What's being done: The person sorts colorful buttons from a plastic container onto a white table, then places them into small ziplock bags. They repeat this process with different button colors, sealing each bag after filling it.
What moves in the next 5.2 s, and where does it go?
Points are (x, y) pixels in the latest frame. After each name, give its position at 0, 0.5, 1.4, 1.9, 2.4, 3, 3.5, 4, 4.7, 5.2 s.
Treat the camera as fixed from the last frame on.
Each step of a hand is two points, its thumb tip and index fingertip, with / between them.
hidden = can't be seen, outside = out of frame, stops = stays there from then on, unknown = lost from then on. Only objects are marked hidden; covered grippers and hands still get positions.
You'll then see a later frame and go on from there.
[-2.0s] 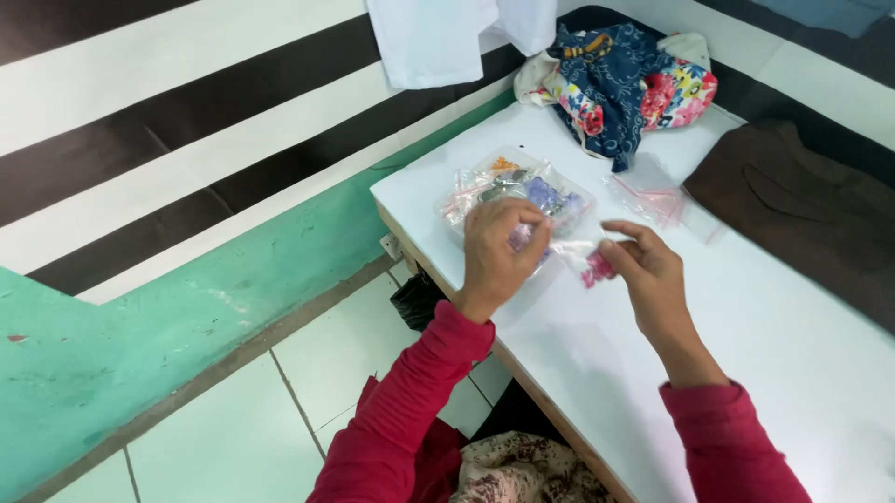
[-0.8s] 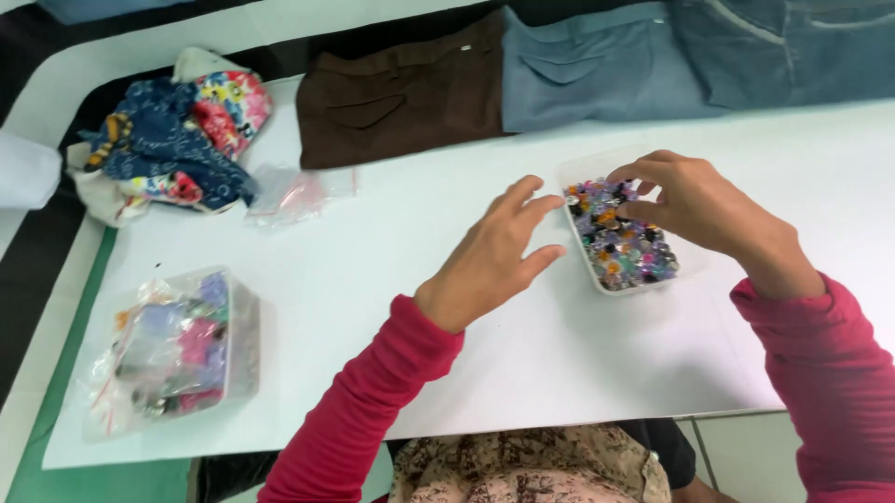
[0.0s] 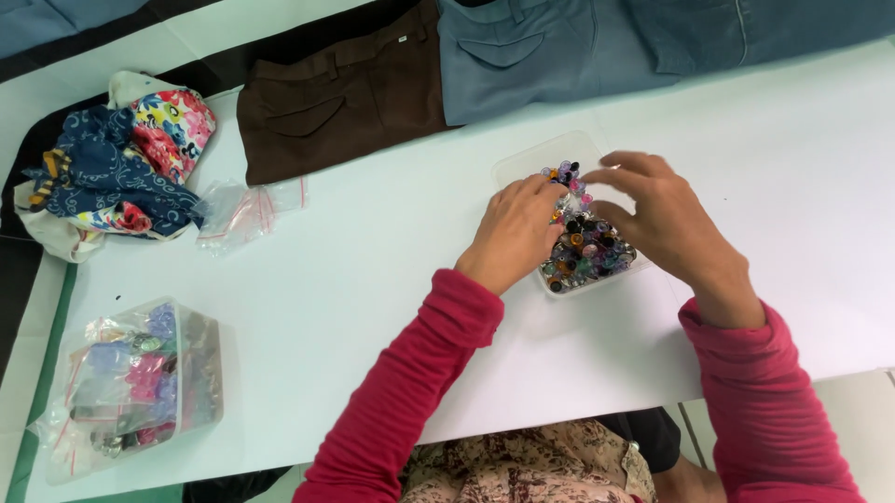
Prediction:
left hand: (558, 228)/(564, 190) (544, 297)/(538, 252) (544, 335)/(536, 315) (543, 344)/(538, 328) (546, 345)/(542, 335) (540, 334)/(537, 318) (545, 319)/(542, 303) (543, 244)/(564, 220) (568, 174)/(563, 172) (565, 178)/(563, 177)
right hand: (595, 209)/(584, 177) (580, 240)/(574, 221) (513, 249)/(528, 219) (565, 281)/(559, 266) (588, 267)/(564, 239) (522, 302)/(529, 254) (577, 246)/(561, 233) (601, 185)/(574, 180) (596, 174)/(589, 166) (598, 178)/(597, 172)

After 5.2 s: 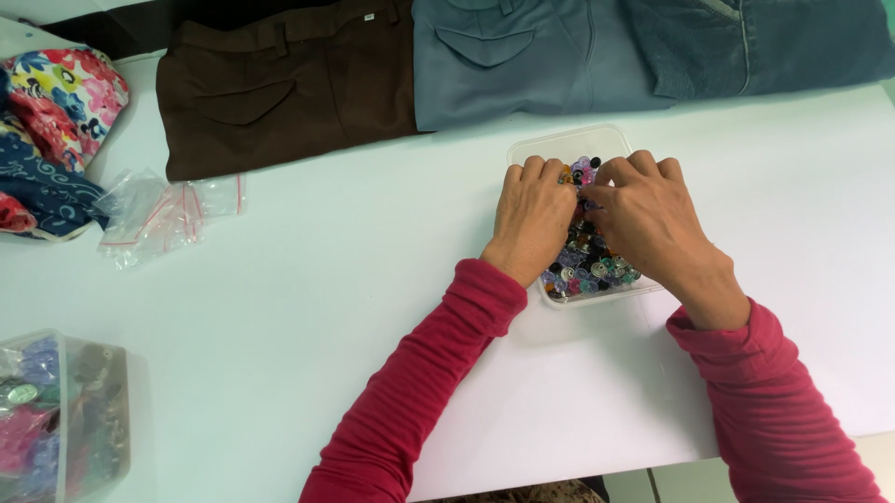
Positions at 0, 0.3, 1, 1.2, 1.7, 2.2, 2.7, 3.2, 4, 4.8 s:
bunch of translucent purple buttons: hidden hidden (453, 291) (449, 282) (437, 280) (437, 280) (438, 283) (419, 302) (419, 302) (432, 293)
left hand: (560, 207)/(558, 206) (570, 219)/(565, 217) (433, 302)/(439, 294) (434, 294)/(440, 281) (563, 265)/(546, 267) (547, 250)/(549, 247) (443, 291)/(439, 277) (448, 262)/(446, 249) (546, 213)/(538, 210) (426, 278)/(429, 273)
right hand: (598, 213)/(597, 205) (600, 219)/(597, 218) (457, 284)/(463, 289) (453, 270)/(446, 276) (592, 251)/(585, 255) (580, 265)/(581, 256) (486, 294)/(486, 276) (504, 247)/(502, 231) (576, 209)/(577, 202) (454, 280)/(469, 284)

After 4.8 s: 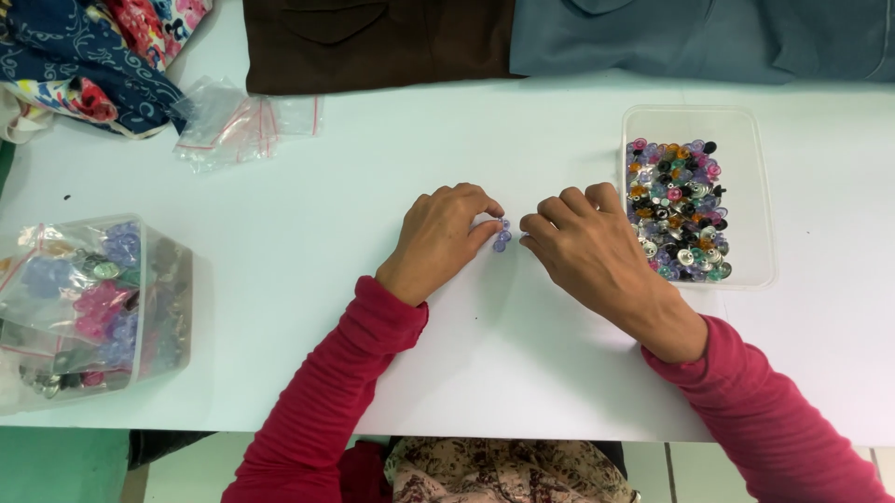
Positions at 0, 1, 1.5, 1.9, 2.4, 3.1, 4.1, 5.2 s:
bunch of translucent purple buttons: (502, 236) (495, 226) (495, 226) (526, 232) (517, 242) stops
left hand: (495, 222)/(497, 219) (628, 197)/(629, 199) (636, 197)/(647, 188) (520, 220)/(525, 217) (548, 201)/(551, 190) (625, 164)/(630, 164) (618, 178)/(627, 181) (637, 173)/(641, 169)
right hand: (526, 227)/(542, 232) (669, 228)/(667, 224) (678, 206)/(680, 208) (568, 238)/(571, 231) (619, 191)/(620, 180) (663, 177)/(657, 170) (665, 179)/(672, 168) (671, 166)/(670, 165)

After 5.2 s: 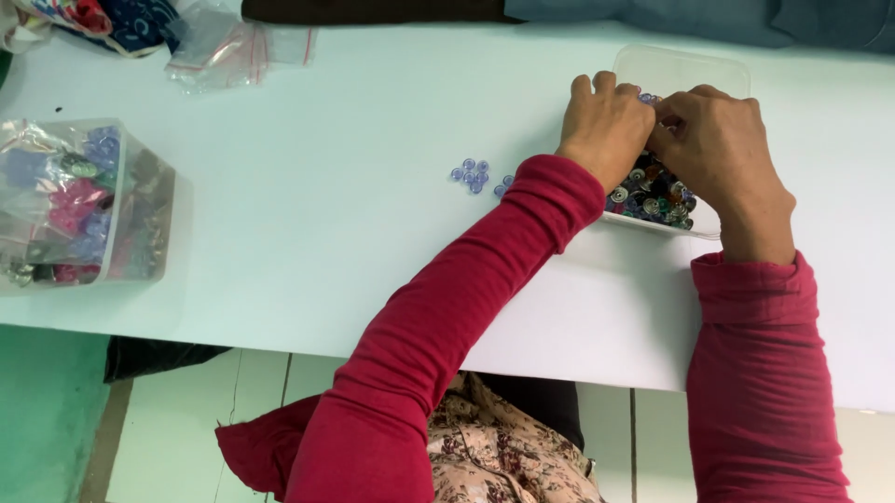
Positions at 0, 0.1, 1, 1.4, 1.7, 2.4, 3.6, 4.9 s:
small clear ziplock bag with red seal: (289, 45) (289, 45) (289, 45) (289, 45) (289, 45) (313, 97) (458, 205) (442, 191)
bunch of translucent purple buttons: (471, 175) (471, 175) (470, 186) (441, 183) hidden hidden (461, 178) (461, 178)
left hand: (622, 135)/(626, 131) (622, 136)/(623, 134) (470, 203)/(471, 189) (453, 190)/(451, 169) (297, 105)/(294, 89) (306, 116)/(304, 112) (452, 211)/(447, 179) (439, 190)/(431, 194)
right hand: (653, 126)/(653, 126) (650, 125)/(654, 126) (513, 197)/(516, 192) (476, 192)/(484, 180) (380, 153)/(373, 127) (323, 113)/(327, 118) (471, 193)/(460, 184) (458, 218)/(460, 195)

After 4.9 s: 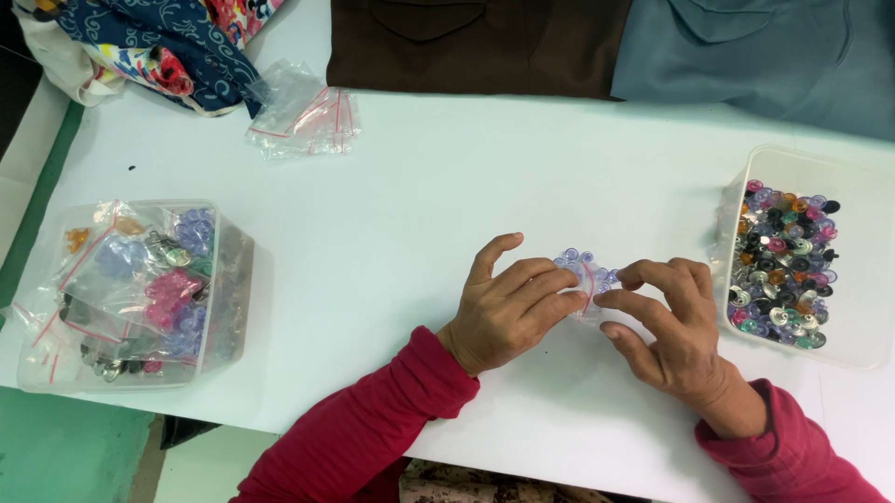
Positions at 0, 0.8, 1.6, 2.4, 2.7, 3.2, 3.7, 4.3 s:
small clear ziplock bag with red seal: (580, 292) (574, 292) (580, 289) (580, 295) (581, 294) (550, 265) (553, 280) (546, 271)
left hand: (581, 293)/(576, 300) (583, 292)/(567, 305) (594, 299)/(595, 254) (602, 317)/(601, 262) (603, 309)/(601, 261) (576, 298)/(573, 229) (577, 312)/(579, 248) (577, 303)/(573, 226)
right hand: (607, 328)/(602, 298) (580, 329)/(588, 296) (594, 304)/(592, 295) (587, 320)/(596, 300) (603, 309)/(598, 305) (631, 277)/(611, 262) (619, 271)/(612, 259) (622, 279)/(611, 271)

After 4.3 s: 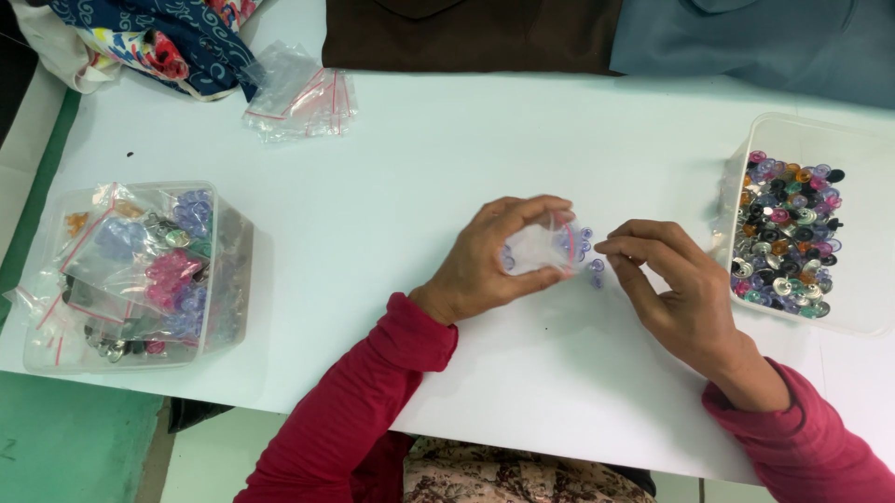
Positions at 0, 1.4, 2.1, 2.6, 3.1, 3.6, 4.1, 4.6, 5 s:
small clear ziplock bag with red seal: (538, 247) (532, 241) (550, 262) (526, 228) (542, 244) (552, 258) (437, 174) (411, 164) (499, 216)
bunch of translucent purple buttons: (582, 250) (577, 242) (593, 262) (498, 245) (514, 257) (529, 270) (420, 200) (393, 192) (474, 232)
left hand: (570, 278)/(565, 201) (563, 275)/(557, 199) (572, 290)/(576, 225) (558, 259)/(547, 184) (563, 271)/(560, 201) (572, 285)/(577, 226) (471, 189)/(429, 124) (447, 176)/(407, 118) (525, 235)/(507, 171)
right hand: (615, 254)/(604, 245) (591, 258)/(593, 232) (594, 272)/(593, 251) (576, 243)/(570, 225) (592, 250)/(584, 234) (615, 250)/(610, 232) (550, 229)/(542, 218) (424, 251)/(408, 238) (547, 221)/(542, 207)

